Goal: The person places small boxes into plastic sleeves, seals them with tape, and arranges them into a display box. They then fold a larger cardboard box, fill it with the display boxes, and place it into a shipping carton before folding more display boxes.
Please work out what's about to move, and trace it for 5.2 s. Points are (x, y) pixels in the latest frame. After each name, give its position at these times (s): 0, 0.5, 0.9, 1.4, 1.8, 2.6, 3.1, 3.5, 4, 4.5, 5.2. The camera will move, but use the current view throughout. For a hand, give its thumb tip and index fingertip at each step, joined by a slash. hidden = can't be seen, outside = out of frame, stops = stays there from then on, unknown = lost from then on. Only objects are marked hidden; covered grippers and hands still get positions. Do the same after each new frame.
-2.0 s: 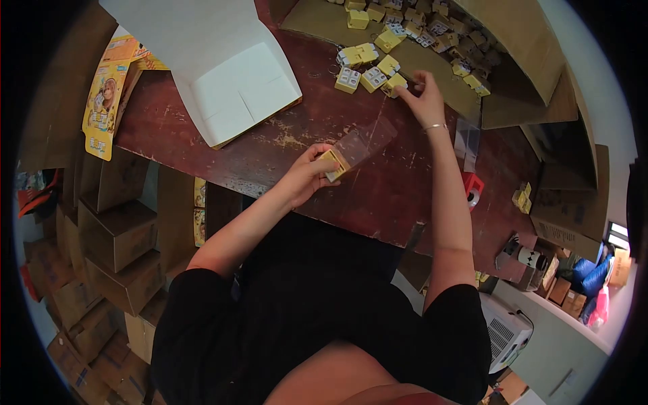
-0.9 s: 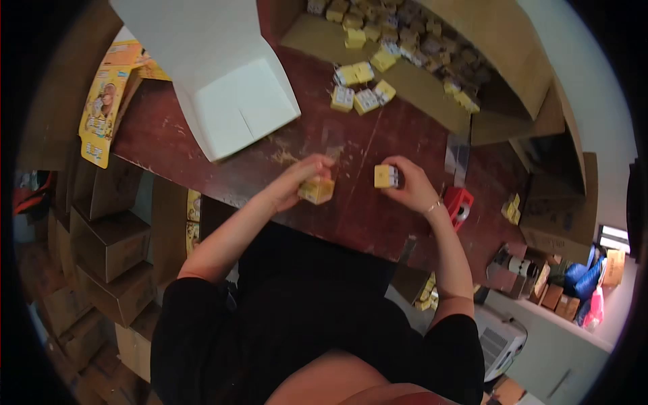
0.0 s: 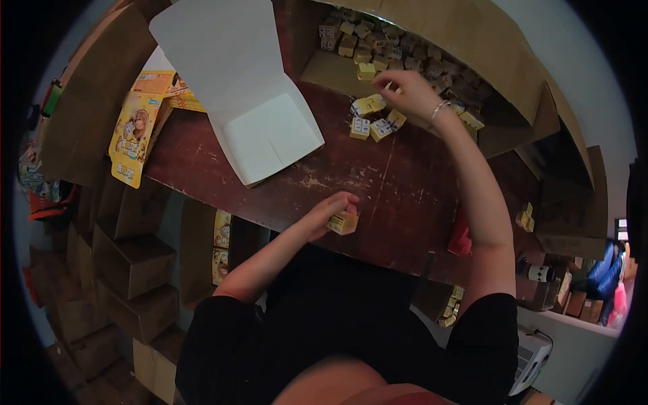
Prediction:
clear plastic sleeve with yellow insert: (344, 217) (336, 214) (377, 211) (390, 222) (395, 213) (418, 218) (430, 225) (441, 230) (449, 234) (461, 260) (458, 246)
yellow keycap keychain toy: (359, 129) (382, 150) (419, 181) (412, 210) (394, 211) hidden hidden hidden hidden hidden hidden
left hand: (346, 199)/(357, 201) (342, 206)/(348, 202) (378, 222)/(379, 210) (399, 231)/(401, 212) (398, 228)/(396, 201) (415, 214)/(419, 201) (423, 219)/(432, 210) (435, 225)/(443, 216) (434, 246)/(456, 231) (446, 268)/(461, 252) (442, 248)/(459, 234)
right hand: (378, 96)/(373, 81) (385, 160)/(379, 137) (427, 190)/(420, 168) (424, 213)/(410, 197) (409, 218)/(408, 220) (392, 227)/(417, 198) (401, 227)/(430, 202) (409, 230)/(442, 206) (416, 237)/(447, 216) (467, 248)/(469, 246) (453, 261)/(450, 259)

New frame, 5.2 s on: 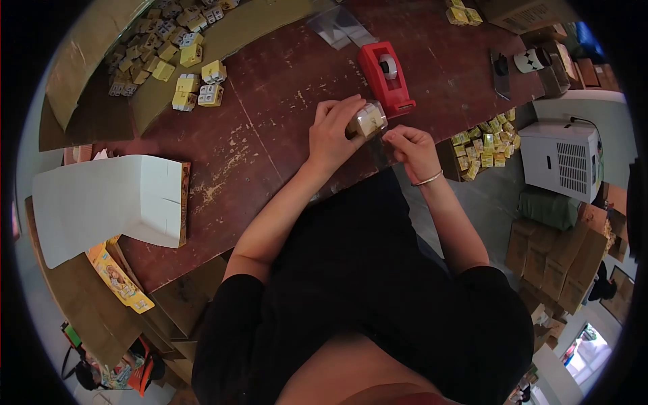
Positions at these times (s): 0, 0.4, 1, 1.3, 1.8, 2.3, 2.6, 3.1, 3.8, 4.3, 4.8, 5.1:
clear plastic sleeve with yellow insert: (367, 122) (368, 135) (392, 123) (384, 119) (339, 127) (201, 186) (132, 169) stops
clear plastic sleeve: hidden hidden hidden hidden hidden hidden hidden (330, 26) (265, 94) (280, 100) (276, 116) (281, 120)
left hand: (364, 130)/(363, 103) (372, 156)/(359, 107) (394, 142)/(392, 105) (390, 141)/(390, 106) (342, 140)/(330, 109) (187, 190)/(192, 180) (143, 171)/(129, 177) (140, 170)/(132, 179) (245, 96)/(236, 85) (235, 98)/(231, 92) (275, 125)/(265, 105) (280, 130)/(283, 122)
right hand: (391, 133)/(386, 134) (368, 136)/(379, 109) (406, 98)/(407, 96) (411, 113)/(412, 114) (350, 136)/(350, 131) (263, 196)/(234, 184) (275, 179)/(257, 165) (335, 34)/(355, 21) (284, 90)/(281, 84) (291, 101)/(289, 94) (291, 114)/(285, 106) (294, 133)/(294, 113)

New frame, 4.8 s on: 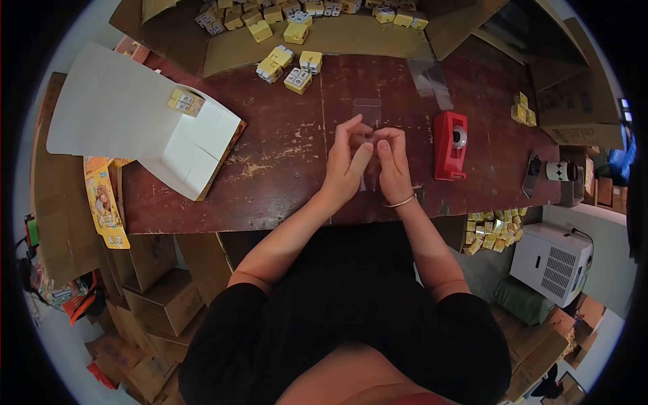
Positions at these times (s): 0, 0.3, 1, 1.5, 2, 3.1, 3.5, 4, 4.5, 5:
clear plastic sleeve: (369, 137) (368, 141) (379, 171) (381, 175) (388, 172) (349, 120) (344, 128) (303, 143) (304, 148) (320, 152)
small yellow box: hidden hidden hidden hidden hidden (517, 97) (504, 109) (375, 134) (386, 149) (371, 163)
left hand: (368, 145)/(365, 122) (366, 150)/(370, 144) (381, 163)/(388, 149) (383, 161)/(388, 151) (382, 165)/(393, 147) (340, 112)/(347, 103) (342, 131)/(348, 116) (301, 153)/(311, 136) (302, 158)/(312, 142) (319, 169)/(323, 145)
right hand: (381, 141)/(376, 131) (375, 158)/(379, 140) (364, 188)/(369, 152) (362, 193)/(367, 157) (385, 179)/(379, 160) (510, 91)/(522, 100) (493, 121)/(505, 104) (391, 145)/(375, 134) (379, 159)/(399, 153) (390, 165)/(380, 154)

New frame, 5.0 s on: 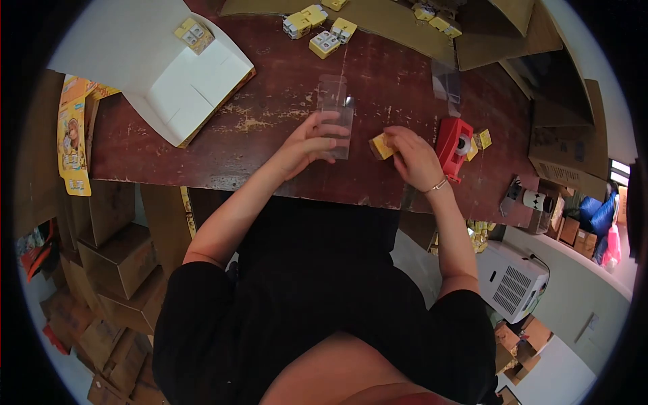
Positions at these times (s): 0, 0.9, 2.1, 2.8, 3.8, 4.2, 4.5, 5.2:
clear plastic sleeve: (335, 122) (339, 123) (260, 123) (303, 126) (344, 128) (341, 130) (345, 128) (348, 137)
small yellow box: (382, 147) (358, 99) (258, 138) (292, 149) hidden hidden hidden hidden
yellow keycap keychain toy: (324, 44) (324, 44) (336, 78) (379, 131) (349, 132) (344, 127) (349, 127) hidden
left hand: (333, 139)/(337, 116) (337, 152)/(334, 115) (246, 119)/(266, 110) (293, 120)/(308, 119) (352, 153)/(342, 119) (354, 145)/(344, 119) (356, 148)/(343, 119) (335, 131)/(347, 113)
right hand: (399, 153)/(395, 140) (372, 115)/(369, 87) (328, 93)/(321, 76) (386, 142)/(372, 118) (372, 139)/(373, 125) (351, 135)/(353, 127) (363, 120)/(365, 116) (361, 134)/(354, 141)

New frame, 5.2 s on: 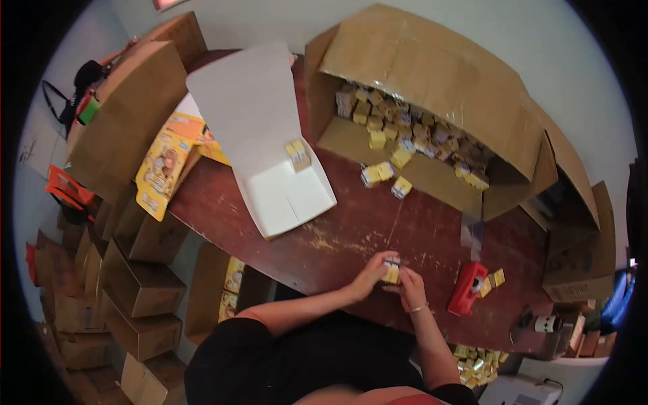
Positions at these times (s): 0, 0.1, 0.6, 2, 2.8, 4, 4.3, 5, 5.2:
clear plastic sleeve: (391, 271) (391, 272) (394, 271) (424, 285) (452, 315) (447, 296) (455, 315) (430, 292) (415, 282)
left hand: (384, 265)/(393, 254) (387, 268)/(394, 259) (396, 265)/(398, 252) (424, 292)/(439, 279) (444, 325)/(460, 308) (448, 317)/(455, 294) (447, 326)/(466, 308) (426, 300)/(437, 280) (410, 294)/(412, 279)
right hand: (400, 271)/(394, 276) (398, 271)/(393, 278) (382, 280)/(402, 256) (403, 288)/(434, 267) (464, 319)/(463, 317) (465, 316)/(468, 308) (472, 314)/(472, 313) (428, 300)/(429, 295) (411, 289)/(423, 272)

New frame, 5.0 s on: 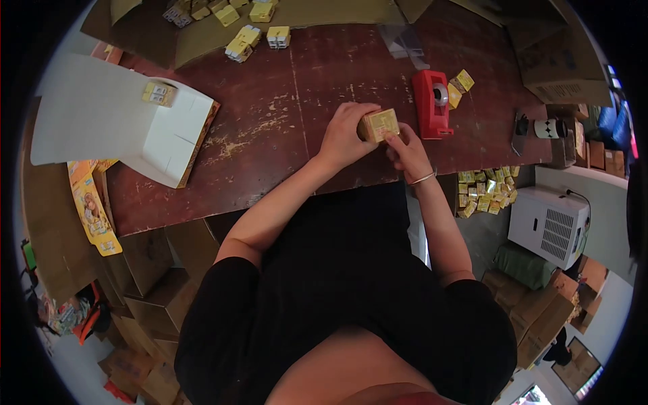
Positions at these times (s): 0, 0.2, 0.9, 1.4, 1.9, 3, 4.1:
clear plastic sleeve: (379, 127) (345, 124) (150, 110) stops
clear plastic sleeve: hidden hidden hidden (388, 32) (339, 95) (331, 119) (343, 143)
left hand: (378, 138)/(376, 109) (343, 142)/(341, 123) (158, 112)/(147, 122) (151, 122)/(144, 129) (320, 98)/(329, 96) (314, 109)/(310, 110) (337, 122)/(333, 102)
right hand: (383, 137)/(383, 130) (346, 136)/(350, 107) (300, 115)/(297, 106) (384, 42)/(396, 37) (361, 109)/(366, 105) (337, 140)/(343, 93) (338, 147)/(331, 127)

